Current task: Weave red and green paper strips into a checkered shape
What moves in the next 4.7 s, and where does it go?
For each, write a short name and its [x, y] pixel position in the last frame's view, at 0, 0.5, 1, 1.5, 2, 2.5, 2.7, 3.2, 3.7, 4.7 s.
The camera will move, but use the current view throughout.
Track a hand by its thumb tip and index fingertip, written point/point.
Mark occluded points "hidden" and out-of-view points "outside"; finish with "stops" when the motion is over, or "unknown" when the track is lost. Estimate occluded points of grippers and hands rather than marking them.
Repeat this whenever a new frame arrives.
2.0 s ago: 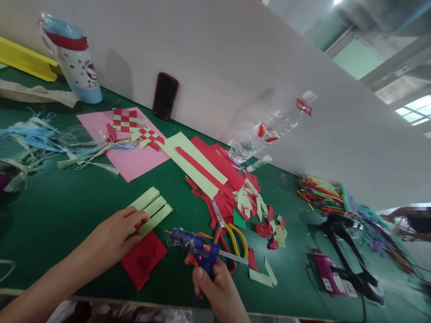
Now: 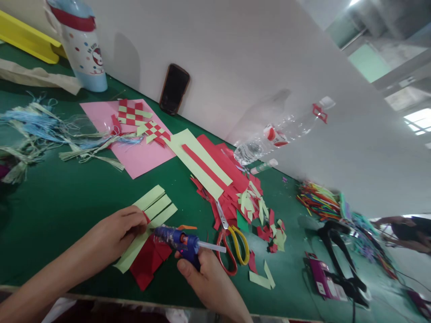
blue hot glue gun: [181, 243] [181, 243] [181, 243] [180, 243] [181, 243] [181, 243] [194, 235] [225, 234] [228, 242] [226, 248]
left hand: [133, 228]/[137, 237] [136, 228]/[138, 236] [137, 226]/[139, 236] [137, 225]/[138, 236] [135, 226]/[137, 237] [137, 225]/[137, 236] [137, 228]/[143, 229] [140, 228]/[148, 234] [141, 223]/[144, 230] [141, 243]/[158, 225]
right hand: [177, 257]/[175, 255] [179, 255]/[177, 256] [176, 258]/[172, 249] [176, 257]/[171, 249] [177, 258]/[174, 249] [177, 258]/[173, 246] [188, 248]/[185, 246] [218, 246]/[208, 245] [223, 256]/[210, 255] [221, 261]/[207, 257]

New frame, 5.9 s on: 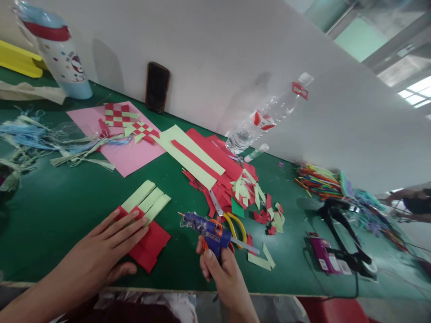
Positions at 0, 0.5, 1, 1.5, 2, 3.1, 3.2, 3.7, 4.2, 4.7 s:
red and green woven paper piece: [141, 225] [137, 227] [137, 228] [135, 227] [136, 226] [126, 218] [128, 215] [140, 234] [144, 233] [145, 232]
blue hot glue gun: [212, 232] [211, 233] [208, 234] [205, 235] [207, 235] [230, 258] [232, 257] [233, 244] [219, 234] [189, 221]
left hand: [138, 262]/[153, 229] [122, 240]/[142, 226] [127, 270]/[142, 244] [102, 242]/[124, 229] [123, 264]/[136, 226] [106, 223]/[120, 216] [114, 208]/[128, 210] [148, 213]/[129, 216] [106, 239]/[123, 222] [114, 235]/[131, 227]
right hand: [206, 245]/[196, 247] [204, 247]/[195, 247] [201, 247]/[192, 247] [199, 248]/[191, 250] [200, 250]/[192, 252] [226, 284]/[210, 272] [229, 282]/[212, 270] [229, 261]/[215, 260] [215, 250]/[202, 249] [181, 235]/[173, 229]

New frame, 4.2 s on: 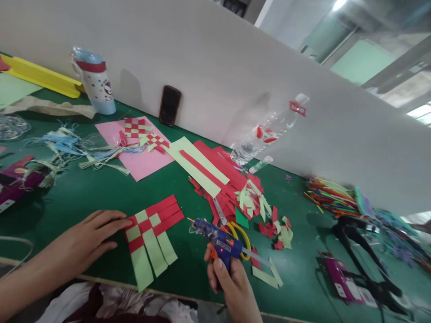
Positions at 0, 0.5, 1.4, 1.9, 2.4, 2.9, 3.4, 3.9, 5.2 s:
blue hot glue gun: [222, 240] [193, 224] [199, 208] [173, 197] [186, 197] [208, 220] [215, 234] [212, 246] [202, 251]
left hand: [117, 237]/[133, 223] [123, 234]/[139, 229] [120, 256]/[135, 245] [127, 273]/[143, 238] [122, 250]/[137, 239] [149, 232]/[161, 223] [151, 221]/[158, 221] [141, 248]/[153, 247] [148, 231]/[145, 241]
right hand: [216, 255]/[204, 255] [185, 236]/[178, 232] [188, 217]/[182, 216] [167, 207]/[161, 209] [177, 208]/[172, 206] [201, 229]/[194, 226] [208, 245]/[199, 241] [207, 262]/[195, 255] [195, 265]/[186, 266]

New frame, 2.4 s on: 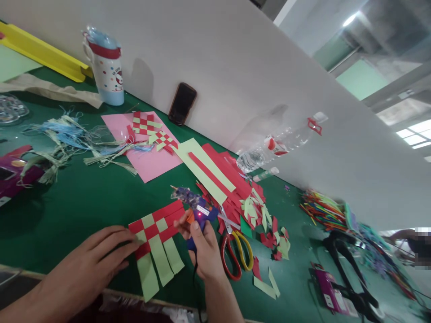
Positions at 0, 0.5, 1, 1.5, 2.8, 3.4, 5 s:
blue hot glue gun: [200, 208] [221, 232] [227, 247] [223, 260] [212, 264] [189, 256] [186, 257]
left hand: [130, 260]/[145, 247] [156, 239]/[169, 230] [159, 228]/[165, 227] [147, 256]/[159, 254] [156, 239]/[153, 249] [154, 238]/[148, 244] [154, 239]/[148, 243]
right hand: [193, 220]/[184, 215] [216, 243]/[205, 237] [222, 261]/[209, 253] [221, 278]/[205, 266] [208, 281]/[195, 278] [184, 271]/[178, 279] [181, 275]/[176, 273]

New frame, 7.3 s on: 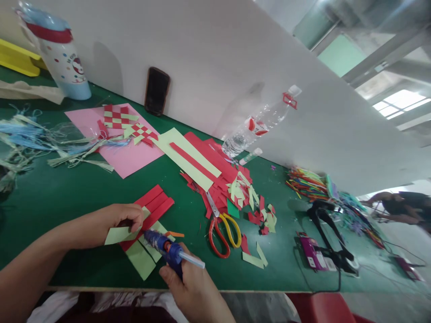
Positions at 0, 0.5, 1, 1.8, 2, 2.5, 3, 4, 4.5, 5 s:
red and green woven paper piece: [143, 230] [142, 228] [142, 222] [141, 222] [142, 221] [147, 221] [142, 222] [138, 238] stops
blue hot glue gun: [168, 249] [196, 237] [223, 234] [207, 201] [208, 197] [208, 197] [208, 197] [208, 197] [208, 197] [207, 201]
left hand: [137, 235]/[125, 234] [137, 227]/[144, 226] [133, 246]/[148, 221] [129, 240]/[137, 204] [126, 242]/[141, 202] [138, 253]/[163, 212] [129, 211]/[137, 192] [125, 219]/[131, 217] [131, 212]/[138, 212] [119, 227]/[133, 218]
right hand: [159, 268]/[158, 251] [190, 251]/[184, 257] [216, 244]/[206, 250] [207, 216]/[210, 199] [207, 207]/[215, 193] [160, 249]/[160, 226] [171, 246]/[167, 226] [157, 196]/[154, 194] [133, 202]/[130, 192] [208, 211]/[210, 199]

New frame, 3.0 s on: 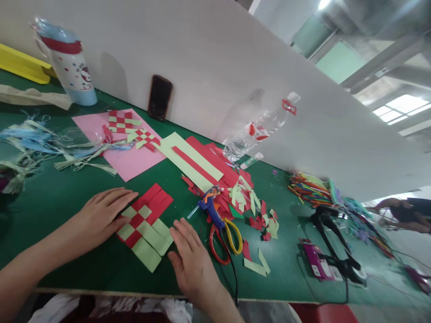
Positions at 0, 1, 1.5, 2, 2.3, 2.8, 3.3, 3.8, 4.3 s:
red and green woven paper piece: [143, 225] [138, 242] [138, 244] [139, 242] stops
blue hot glue gun: [209, 203] [209, 203] [209, 203] [208, 205] [210, 204] [253, 202] [181, 219] [165, 216] [165, 219]
left hand: [130, 214]/[139, 195] [127, 221]/[132, 220] [133, 214]/[140, 215] [120, 230]/[135, 221] [122, 231]/[135, 223] unknown
right hand: [172, 250]/[168, 230] [158, 199]/[155, 198] [136, 204]/[132, 195] [209, 215]/[211, 203] [212, 212]/[212, 201] [242, 208]/[240, 206] [176, 226]/[175, 237] [160, 225]/[156, 224] [160, 225]/[161, 223]

